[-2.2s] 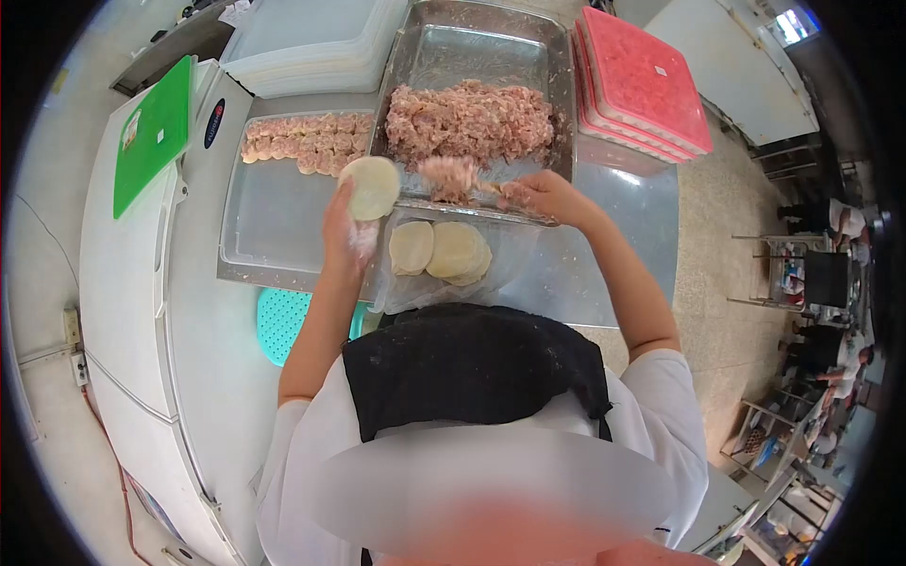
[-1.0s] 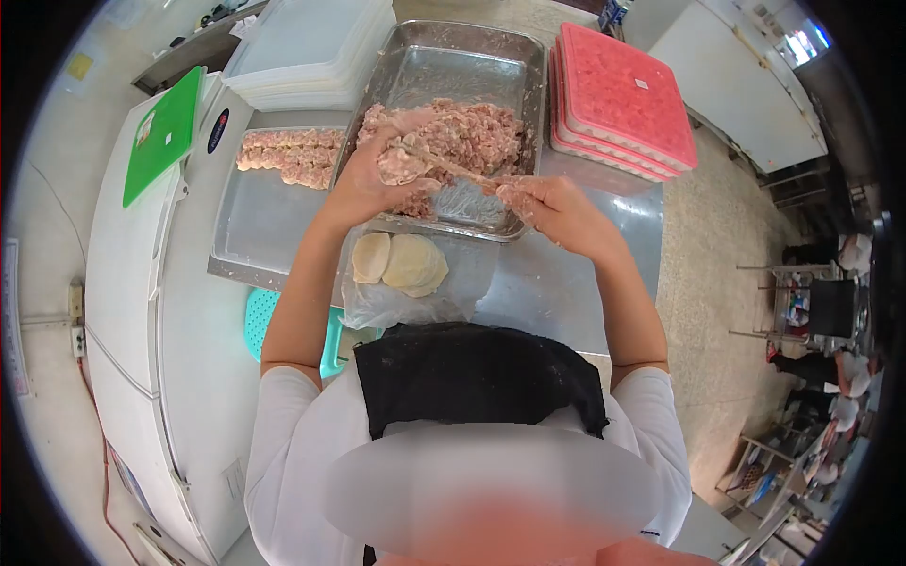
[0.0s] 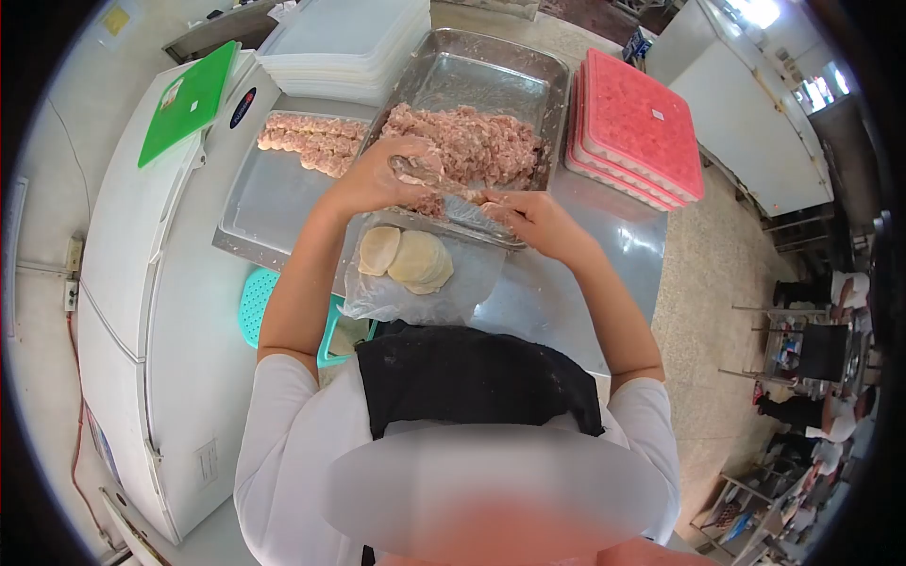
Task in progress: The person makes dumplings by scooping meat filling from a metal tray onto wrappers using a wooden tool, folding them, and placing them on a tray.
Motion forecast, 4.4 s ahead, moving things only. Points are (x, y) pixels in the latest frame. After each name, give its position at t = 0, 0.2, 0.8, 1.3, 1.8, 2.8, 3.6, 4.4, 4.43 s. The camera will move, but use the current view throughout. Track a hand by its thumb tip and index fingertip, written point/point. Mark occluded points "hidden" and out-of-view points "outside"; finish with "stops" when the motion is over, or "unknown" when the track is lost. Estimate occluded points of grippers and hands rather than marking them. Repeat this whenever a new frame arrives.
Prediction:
wooden filling spatula: (453, 188) (438, 170) (342, 172) (448, 217) (489, 188) (462, 193) (412, 172) (458, 161) (459, 163)
round wrapper / meat dumpling: (409, 168) (389, 163) (273, 166) (294, 152) stops
round wrapper / meat dumpling: hidden hidden hidden hidden (369, 245) (336, 206) (359, 135) (415, 149) (417, 151)
left hand: (426, 194)/(426, 150) (410, 183)/(397, 151) (276, 188)/(281, 152) (297, 162)/(286, 143) (354, 225)/(357, 205) (321, 198)/(327, 188) (319, 112)/(367, 107) (425, 172)/(435, 126) (428, 177)/(441, 134)
right hand: (496, 215)/(486, 201) (494, 197)/(495, 176) (369, 201)/(379, 185) (455, 263)/(457, 260) (501, 199)/(509, 202) (493, 196)/(502, 201) (438, 198)/(448, 185) (507, 203)/(511, 201) (505, 203)/(505, 198)

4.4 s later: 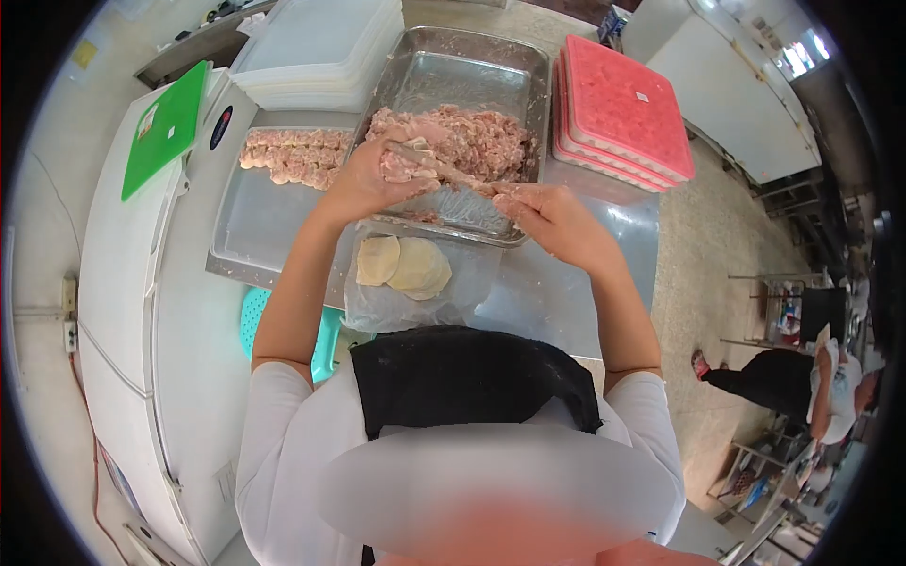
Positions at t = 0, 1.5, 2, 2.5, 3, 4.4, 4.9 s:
wooden filling spatula: (450, 171) (329, 201) (440, 224) (450, 234) (479, 181) (433, 156) (420, 166)
round wrapper / meat dumpling: (406, 163) (287, 198) (241, 194) (268, 169) stops
round wrapper / meat dumpling: hidden hidden hidden (369, 259) (374, 260) (385, 150) (363, 146)
left hand: (419, 187)/(428, 142) (304, 223)/(303, 183) (248, 204)/(242, 183) (274, 178)/(260, 149) (368, 265)/(369, 245) (341, 122)/(391, 116) (312, 111)/(371, 110)
right hand: (500, 209)/(500, 201) (369, 231)/(367, 206) (450, 268)/(452, 254) (467, 273)/(474, 267) (490, 185)/(494, 187) (442, 180)/(450, 188) (462, 204)/(460, 186)

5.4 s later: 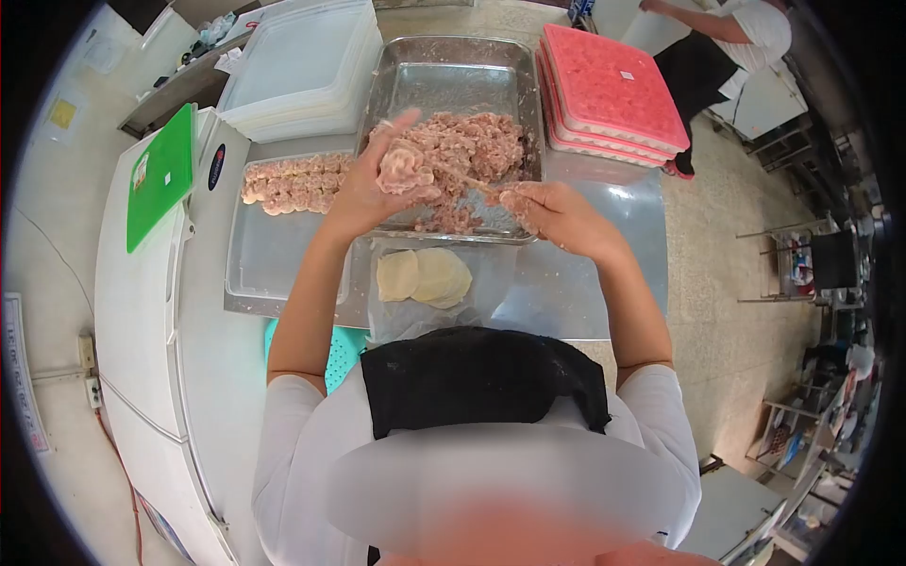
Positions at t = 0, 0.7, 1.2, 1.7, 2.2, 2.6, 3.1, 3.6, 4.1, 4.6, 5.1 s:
wooden filling spatula: (469, 181) (480, 169) (456, 198) (346, 227) (446, 236) (451, 235) (458, 226) (477, 186) (434, 227) (417, 165) (418, 171)
round wrapper / meat dumpling: (403, 168) (420, 165) (409, 187) (305, 214) (250, 220) (259, 202) stops
round wrapper / meat dumpling: hidden hidden hidden hidden hidden hidden (385, 280) (396, 274) (337, 240) (370, 161) (375, 165)
left hand: (422, 185)/(416, 130) (443, 173)/(431, 151) (428, 211)/(417, 171) (330, 238)/(325, 200) (259, 229)/(247, 210) (265, 209)/(248, 187) (365, 269)/(365, 253) (391, 273)/(391, 272) (326, 234)/(330, 224) (318, 146)/(368, 123) (327, 144)/(374, 134)
right hand: (507, 199)/(498, 200) (512, 183)/(507, 172) (508, 220)/(498, 210) (399, 251)/(395, 228) (461, 273)/(462, 263) (465, 275)/(469, 271) (491, 227)/(504, 228) (497, 188)/(503, 191) (456, 230)/(467, 229) (441, 187)/(442, 182) (458, 199)/(460, 183)

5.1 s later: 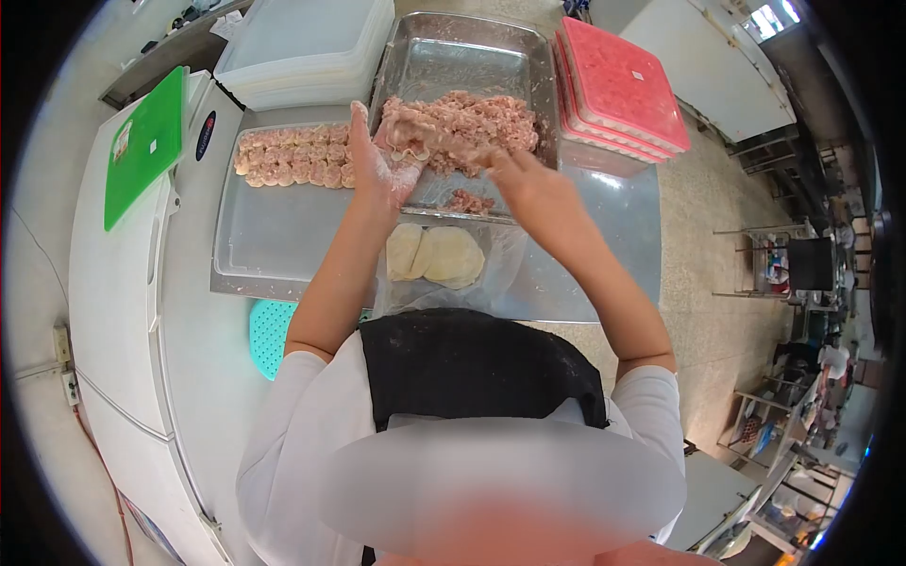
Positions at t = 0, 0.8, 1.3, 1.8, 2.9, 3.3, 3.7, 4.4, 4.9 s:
wooden filling spatula: (460, 146) (515, 150) (524, 159) (469, 169) (462, 207) (529, 193) (486, 200) (479, 206) (488, 168)
round wrapper / meat dumpling: (405, 136) (454, 153) (465, 159) (380, 178) (234, 179) stops
round wrapper / meat dumpling: hidden hidden hidden hidden hidden (403, 249) (403, 249) (402, 231) (406, 169)
left hand: (354, 109)/(402, 105) (487, 173)/(470, 146) (495, 176)/(481, 134) (405, 200)/(400, 154) (232, 187)/(226, 166) (237, 181)/(236, 161) (387, 250)/(384, 235) (381, 232)/(382, 219) (382, 152)/(401, 142)
right hand: (501, 179)/(502, 163) (555, 169)/(544, 155) (574, 177)/(558, 164) (521, 194)/(521, 171) (479, 255)/(473, 244) (561, 207)/(574, 208) (523, 192)/(525, 194) (500, 201)/(508, 210) (514, 188)/(508, 190)

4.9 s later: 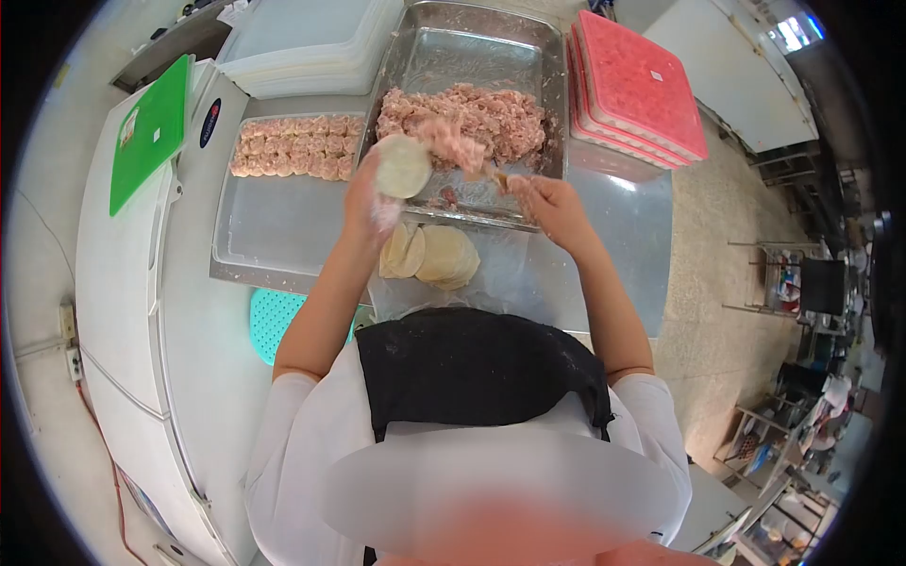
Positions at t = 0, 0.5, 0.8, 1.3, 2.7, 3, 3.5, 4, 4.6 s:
wooden filling spatula: (484, 168) (449, 163) (455, 159) (498, 177) (375, 193) (471, 204) (523, 255) (512, 177) (487, 202)
round wrapper / meat dumpling: (401, 166) (405, 134) (405, 130) (461, 169) (327, 183) (278, 205) (343, 188) stops
left hand: (373, 148)/(395, 138) (346, 100)/(405, 93) (357, 96)/(406, 98) (489, 192)/(496, 159) (356, 211)/(344, 164) (289, 224)/(280, 190) (348, 202)/(338, 169) (333, 213)/(328, 179) (416, 257)/(409, 249)
right hand: (509, 191)/(505, 192) (485, 192)/(488, 172) (497, 192)/(501, 172) (551, 207)/(541, 188) (434, 232)/(434, 209) (493, 249)/(492, 233) (525, 311)/(522, 297) (538, 191)/(548, 197) (523, 194)/(527, 195)

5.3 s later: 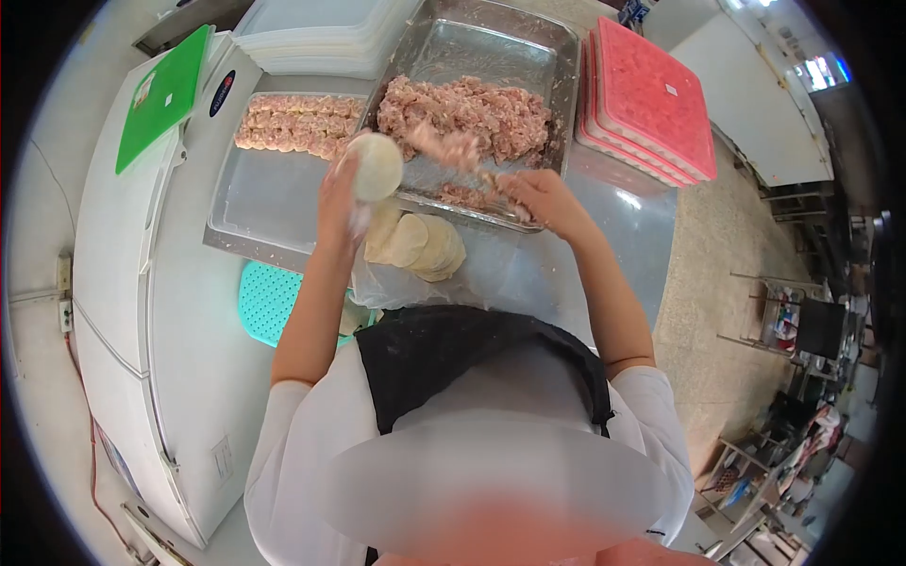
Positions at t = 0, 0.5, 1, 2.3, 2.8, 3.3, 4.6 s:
wooden filling spatula: (478, 171) (439, 151) (485, 125) (479, 167) (347, 191) (488, 251) (481, 196)
round wrapper / meat dumpling: (374, 167) (393, 127) (404, 114) (425, 162) (298, 185) (295, 172) (330, 168)
left hand: (358, 154)/(365, 140) (338, 97)/(395, 90) (386, 97)/(413, 81) (440, 186)/(441, 156) (323, 223)/(328, 177) (302, 191)/(298, 164) (400, 247)/(397, 237)
right hand: (502, 182)/(502, 202) (473, 188)/(472, 166) (525, 178)/(529, 176) (541, 195)/(533, 178) (402, 234)/(407, 209) (488, 309)/(489, 292) (515, 196)/(520, 197)

